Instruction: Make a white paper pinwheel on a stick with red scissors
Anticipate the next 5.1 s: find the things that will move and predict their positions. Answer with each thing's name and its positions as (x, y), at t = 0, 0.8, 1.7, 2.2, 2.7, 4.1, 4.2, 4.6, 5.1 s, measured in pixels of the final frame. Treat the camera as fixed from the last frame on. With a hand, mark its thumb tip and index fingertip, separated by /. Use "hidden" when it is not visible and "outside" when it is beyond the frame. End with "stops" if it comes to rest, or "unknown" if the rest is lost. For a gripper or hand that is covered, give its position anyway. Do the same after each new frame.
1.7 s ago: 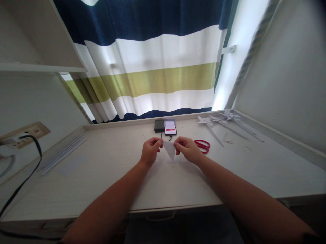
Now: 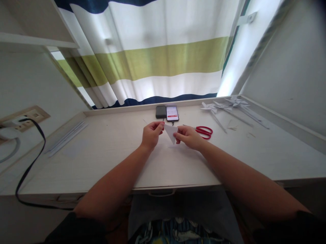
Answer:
left hand: (165, 123)/(165, 123) (168, 129)/(167, 125) (168, 126)/(168, 129) (169, 127)/(169, 130) (168, 126)/(167, 129) (176, 137)/(176, 137) (177, 139)/(176, 139) (178, 139)/(176, 141) (178, 144)/(178, 142)

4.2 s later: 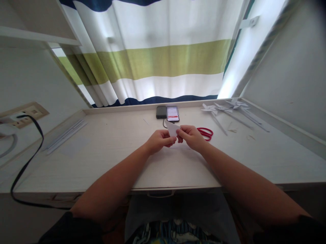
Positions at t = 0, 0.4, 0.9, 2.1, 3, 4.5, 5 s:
white folded paper square: (172, 129) (174, 131) (173, 133) (177, 142) (176, 141) (164, 126) (163, 126)
left hand: (178, 140)/(177, 139) (178, 140)/(177, 142) (178, 145)/(179, 143) (179, 148)/(177, 149) (181, 150)/(180, 151) (168, 129)/(168, 130) (166, 128)/(166, 129)

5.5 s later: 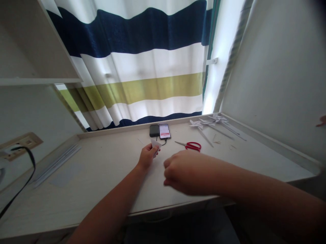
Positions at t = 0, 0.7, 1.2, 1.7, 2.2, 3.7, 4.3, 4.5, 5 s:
white folded paper square: (156, 145) (156, 146) (156, 145) (155, 145) (156, 143) (149, 152) stops
red-handled scissors: (190, 146) (188, 146) (183, 143) (173, 141) (177, 144) (173, 154) stops
right hand: (172, 176)/(181, 177) (191, 149)/(192, 146) (184, 147)/(184, 144) (167, 145)/(169, 143) (169, 152)/(173, 149) (167, 161)/(175, 156) (166, 163)/(174, 155) (166, 162)/(175, 156) (165, 163)/(174, 159)

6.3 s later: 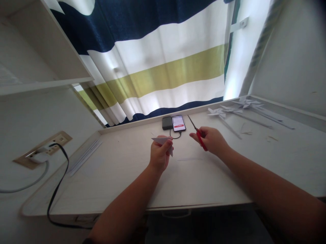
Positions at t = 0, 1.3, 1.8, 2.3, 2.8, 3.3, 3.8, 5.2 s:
white folded paper square: (164, 142) (172, 145) (178, 144) (180, 146) (180, 145) (181, 143) (180, 146) (183, 140)
red-handled scissors: (198, 134) (202, 138) (213, 141) stops
left hand: (171, 140)/(168, 140) (168, 137)/(177, 135) (176, 139)/(178, 137) (175, 139)/(182, 140) (174, 140)/(181, 141) (184, 150)/(183, 144) (181, 146)/(179, 143) (179, 143)/(178, 142)
right hand: (190, 136)/(199, 141) (198, 137)/(202, 136) (183, 157)/(181, 141) (191, 145)/(190, 146) (193, 142)/(194, 145) (192, 143)/(192, 142) (187, 152)/(185, 139) (191, 142)/(186, 140)

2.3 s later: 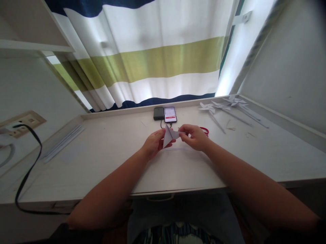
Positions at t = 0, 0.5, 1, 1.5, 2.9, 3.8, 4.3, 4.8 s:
white folded paper square: (170, 136) (170, 135) (171, 133) (170, 136) (174, 130) (175, 128) stops
left hand: (166, 128)/(172, 130) (164, 130)/(171, 132) (173, 140)/(173, 134) (171, 135)/(169, 133) (169, 132)/(169, 132) (170, 135)/(168, 131) (170, 135)/(168, 131) (167, 132)/(166, 131)
right hand: (180, 135)/(180, 136) (183, 132)/(183, 135) (182, 133)/(181, 133) (176, 141)/(176, 130) (180, 133)/(176, 131) stops

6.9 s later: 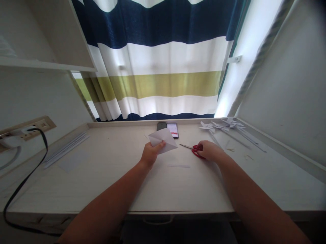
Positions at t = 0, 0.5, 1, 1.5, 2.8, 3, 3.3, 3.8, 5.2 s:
red-handled scissors: (194, 149) (190, 148) (189, 143) (189, 144) (190, 152) (191, 155) stops
right hand: (196, 150)/(199, 150) (192, 150)/(194, 149) (189, 146)/(190, 143) (184, 145)/(185, 147) (184, 157)/(188, 158) (186, 160)/(188, 161) stops

